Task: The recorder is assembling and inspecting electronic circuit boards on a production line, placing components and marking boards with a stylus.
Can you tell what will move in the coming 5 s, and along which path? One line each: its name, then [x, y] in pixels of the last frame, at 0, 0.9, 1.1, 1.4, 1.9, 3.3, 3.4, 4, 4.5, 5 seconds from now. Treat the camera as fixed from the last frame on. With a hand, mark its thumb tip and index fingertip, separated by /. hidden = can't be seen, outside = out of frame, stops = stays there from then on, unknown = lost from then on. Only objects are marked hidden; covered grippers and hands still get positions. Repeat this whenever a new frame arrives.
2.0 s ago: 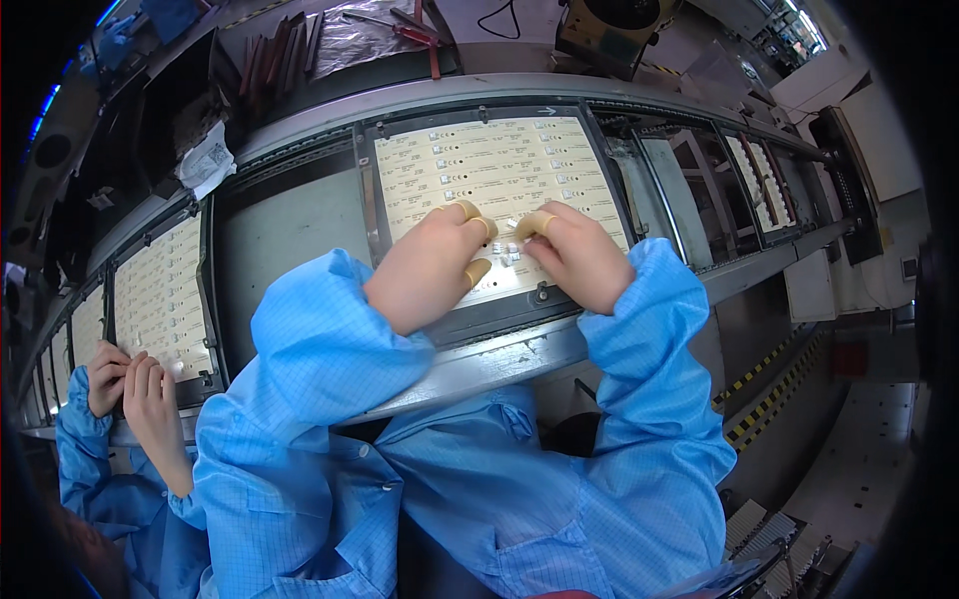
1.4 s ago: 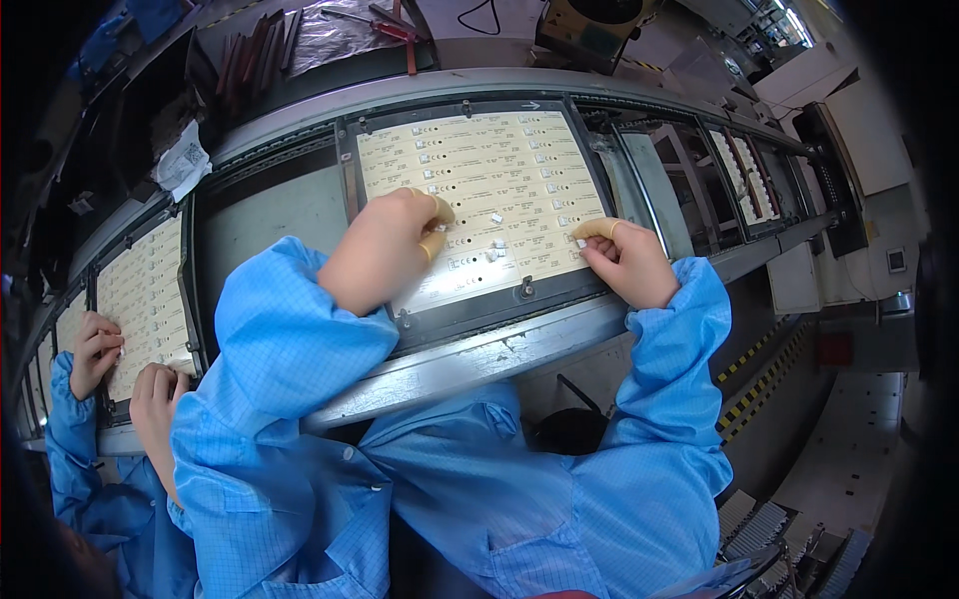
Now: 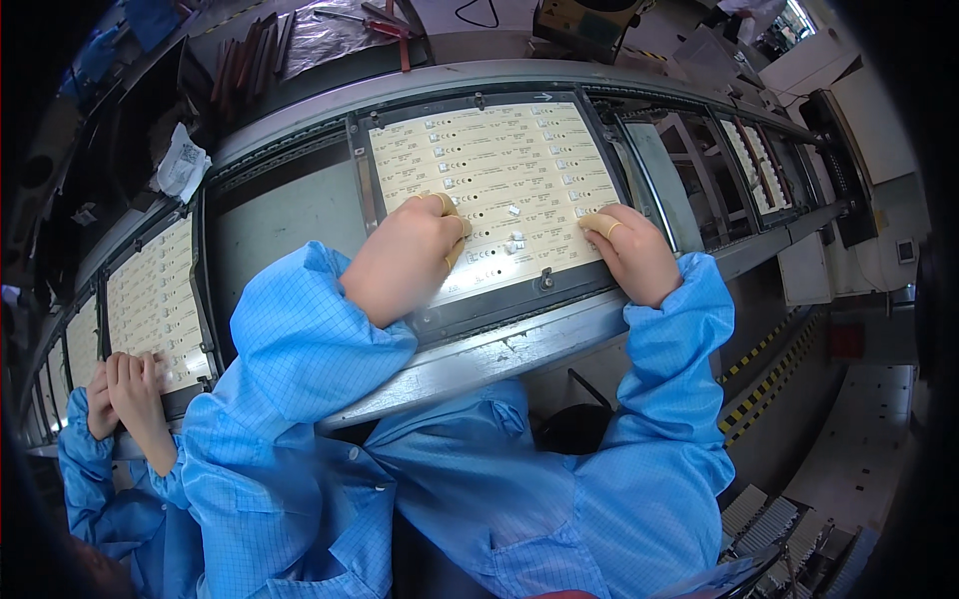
small white connector: [517, 237] [517, 237] [517, 237] [515, 233] [572, 224] hidden hidden hidden hidden hidden
small white connector: [509, 249] [509, 249] [509, 249] [509, 249] [509, 249] hidden hidden [463, 237] hidden hidden
small white connector: [520, 246] [520, 246] [520, 246] [520, 246] [520, 246] [520, 246] [520, 246] [520, 246] [528, 243] [494, 264]
left hand: [460, 246]/[462, 233] [500, 213]/[509, 203] [513, 211]/[524, 200] [477, 205]/[488, 195] [466, 257]/[471, 251] [504, 248]/[506, 238] [505, 248]/[507, 238] [456, 239]/[464, 233] [136, 89]/[142, 72] [170, 133]/[176, 125]
right hand: [591, 236]/[587, 224] [590, 238]/[584, 222] [583, 239]/[577, 221] [526, 242]/[515, 228] [580, 228]/[573, 215] [599, 244]/[592, 232] [600, 245]/[594, 235] [594, 246]/[588, 237] [533, 246]/[532, 235] [514, 264]/[509, 253]

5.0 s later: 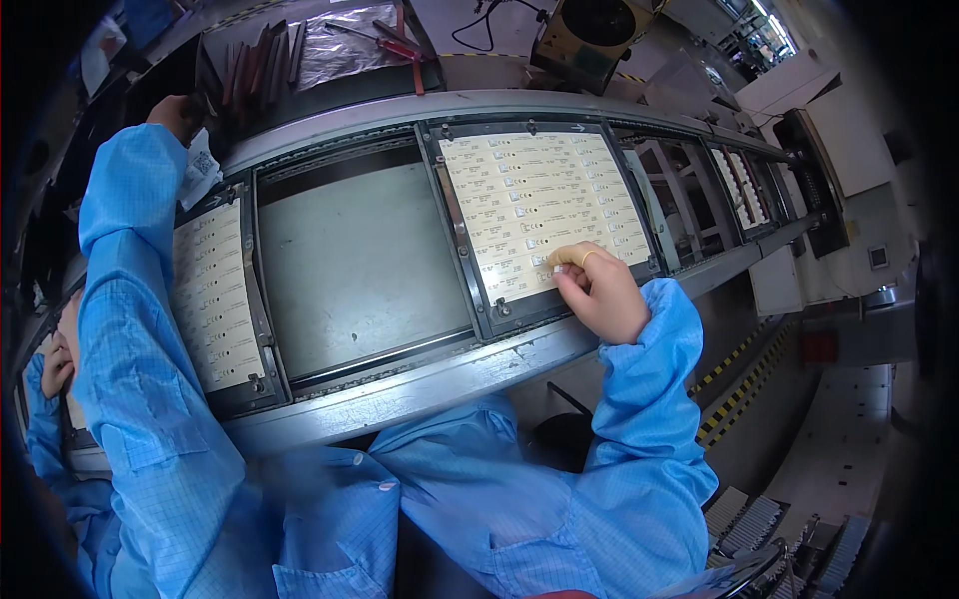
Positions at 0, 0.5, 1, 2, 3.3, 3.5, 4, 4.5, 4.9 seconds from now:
black carrier tray with cream circuit board: [542, 207] [542, 207] [542, 207] [542, 207] [542, 207] [542, 207] [546, 205] [594, 207] [594, 207]
small white connector: [559, 270] [541, 277] hidden hidden hidden hidden hidden hidden hidden
left hand: [193, 120]/[198, 112] [158, 75]/[162, 66] [458, 206]/[469, 187] [506, 233]/[513, 224] [514, 226]/[516, 223] [510, 232]/[512, 224] [310, 80]/[301, 78] [378, 60]/[366, 53] [413, 21]/[400, 29]
right hand: [562, 272]/[557, 263] [550, 283]/[543, 272] [551, 279]/[549, 271] [544, 280]/[541, 269] [615, 278]/[618, 263] [661, 225]/[663, 224] [638, 224]/[640, 237] [646, 229]/[643, 227] [680, 238]/[677, 231]

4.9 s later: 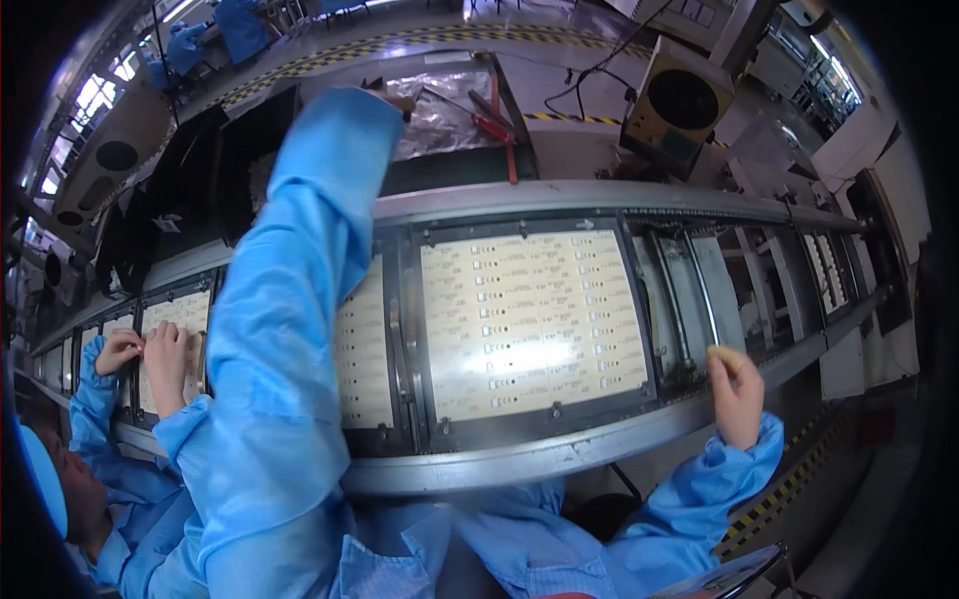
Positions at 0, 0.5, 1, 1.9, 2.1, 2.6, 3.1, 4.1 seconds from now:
long red hold-down bar: hidden [623, 261] [601, 307] [606, 300] [607, 304] [609, 299] [568, 364] [568, 364]
left hand: [410, 109]/[404, 118] [604, 313]/[585, 331] [549, 278]/[578, 222] [554, 291]/[605, 254] [555, 289]/[605, 256] [566, 282]/[609, 252] [503, 200]/[558, 160] [221, 359]/[220, 362]
right hand: [713, 362]/[712, 352] [629, 244]/[630, 216] [603, 307]/[608, 277] [607, 306]/[614, 278] [642, 303]/[652, 279] [646, 318]/[646, 317] [628, 286]/[637, 262] [384, 159]/[407, 133]

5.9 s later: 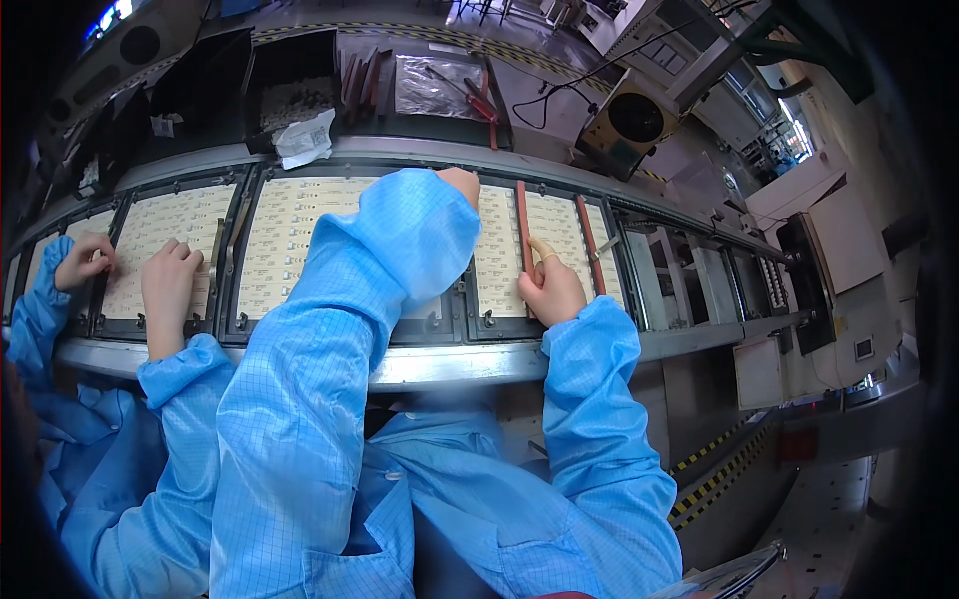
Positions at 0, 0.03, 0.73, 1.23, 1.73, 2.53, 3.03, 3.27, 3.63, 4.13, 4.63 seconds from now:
black carrier tray with cream circuit board: [550, 240] [550, 240] [550, 240] [547, 251] [616, 262] [618, 245] stops
long red hold-down bar: hidden hidden hidden hidden hidden hidden hidden hidden [385, 80] [398, 82] [393, 157]
left hand: [471, 206]/[457, 196] [472, 205]/[459, 195] [526, 233]/[515, 223] [273, 273]/[270, 264] [235, 308]/[225, 288] [254, 330]/[247, 303] [267, 332]/[261, 307] [268, 332]/[263, 308] [266, 330]/[261, 304] [261, 312]/[264, 296] [343, 178]/[360, 192]
right hand: [524, 275]/[533, 237] [524, 275]/[532, 238] [516, 273]/[537, 231] [629, 288]/[647, 266] [674, 303]/[697, 287] [393, 85]/[413, 76] [390, 94]/[405, 79] [384, 103]/[392, 84] [384, 108]/[393, 94] [425, 86]/[424, 91] [450, 204]/[434, 196]

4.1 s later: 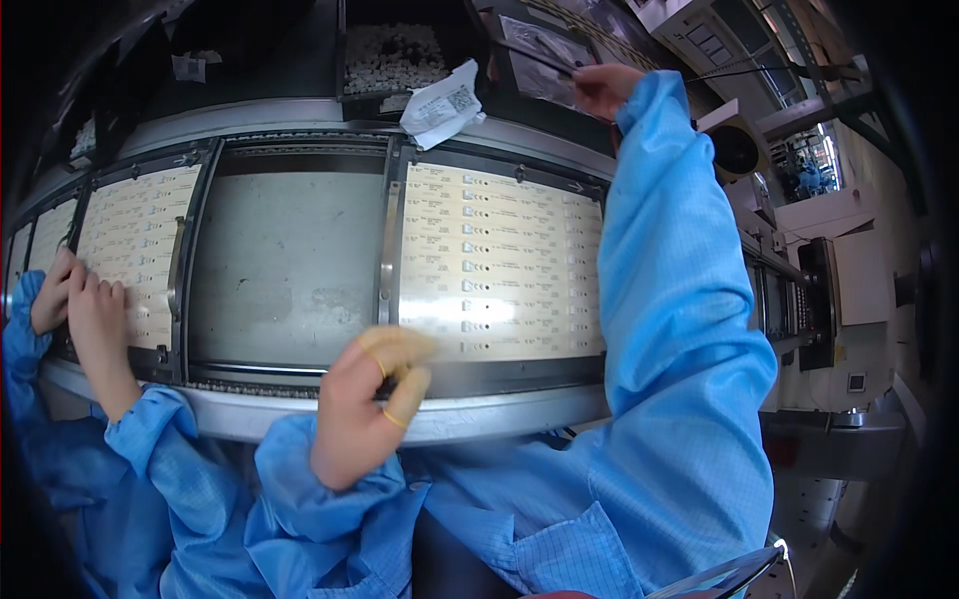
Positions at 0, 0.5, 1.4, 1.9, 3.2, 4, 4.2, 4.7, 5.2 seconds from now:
long red hold-down bar: [539, 58] [573, 154] [576, 242] [569, 249] [583, 270] hidden hidden hidden [667, 280]
long red hold-down bar: hidden hidden hidden hidden hidden hidden hidden [507, 46] [608, 246]
left hand: [418, 379]/[423, 354] [582, 206]/[579, 222] [531, 262]/[553, 225] [548, 266]/[583, 233] [568, 278]/[614, 240] [366, 312]/[360, 279] [369, 319]/[364, 293] [403, 326]/[386, 325] [511, 329]/[490, 335]
right hand: [573, 74]/[572, 80] [659, 254]/[635, 235] [587, 301]/[606, 253] [580, 305]/[588, 262] [621, 228]/[619, 214] [486, 76]/[481, 63] [498, 78]/[498, 65] [509, 65]/[516, 28] [615, 315]/[621, 264]

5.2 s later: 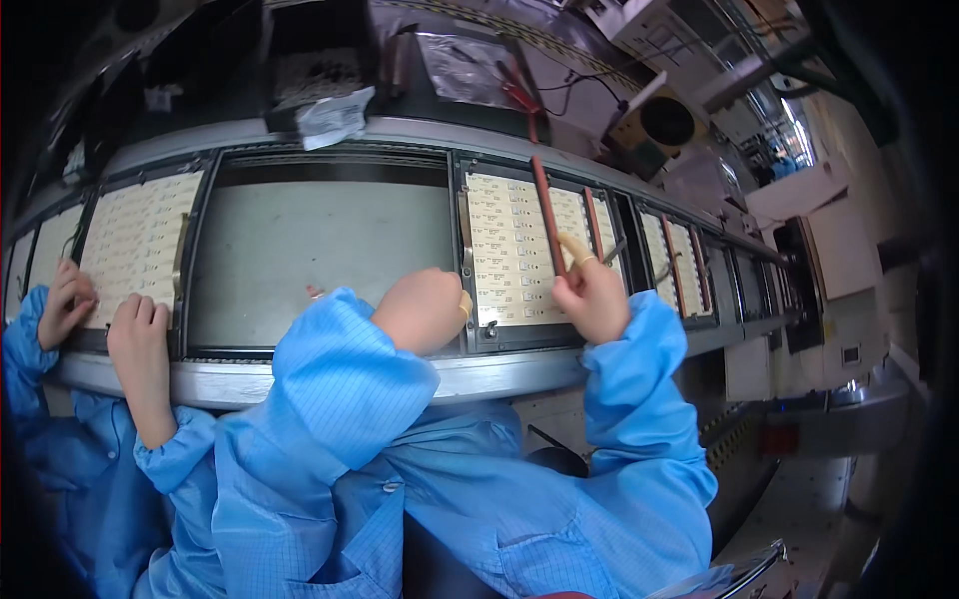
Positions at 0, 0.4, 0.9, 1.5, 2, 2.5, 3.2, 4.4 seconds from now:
black carrier tray with cream circuit board: [539, 249] [539, 249] [539, 249] [539, 249] [561, 251] [574, 251] [575, 244] hidden
long red hold-down bar: [548, 222] [549, 235] [542, 239] [561, 239] [561, 239] [561, 239] [561, 239] hidden
left hand: [461, 298]/[444, 307] [487, 203]/[473, 198] [504, 206]/[510, 196] [433, 233]/[456, 198] [297, 302]/[306, 283] [310, 316]/[321, 298] [93, 503]/[69, 472] [172, 295]/[167, 289]
right hand: [560, 282]/[561, 235] [553, 288]/[557, 247] [546, 292]/[562, 243] [520, 288]/[555, 240] [485, 285]/[486, 267] [498, 291]/[507, 249] [538, 271]/[546, 268] [379, 177]/[399, 145]

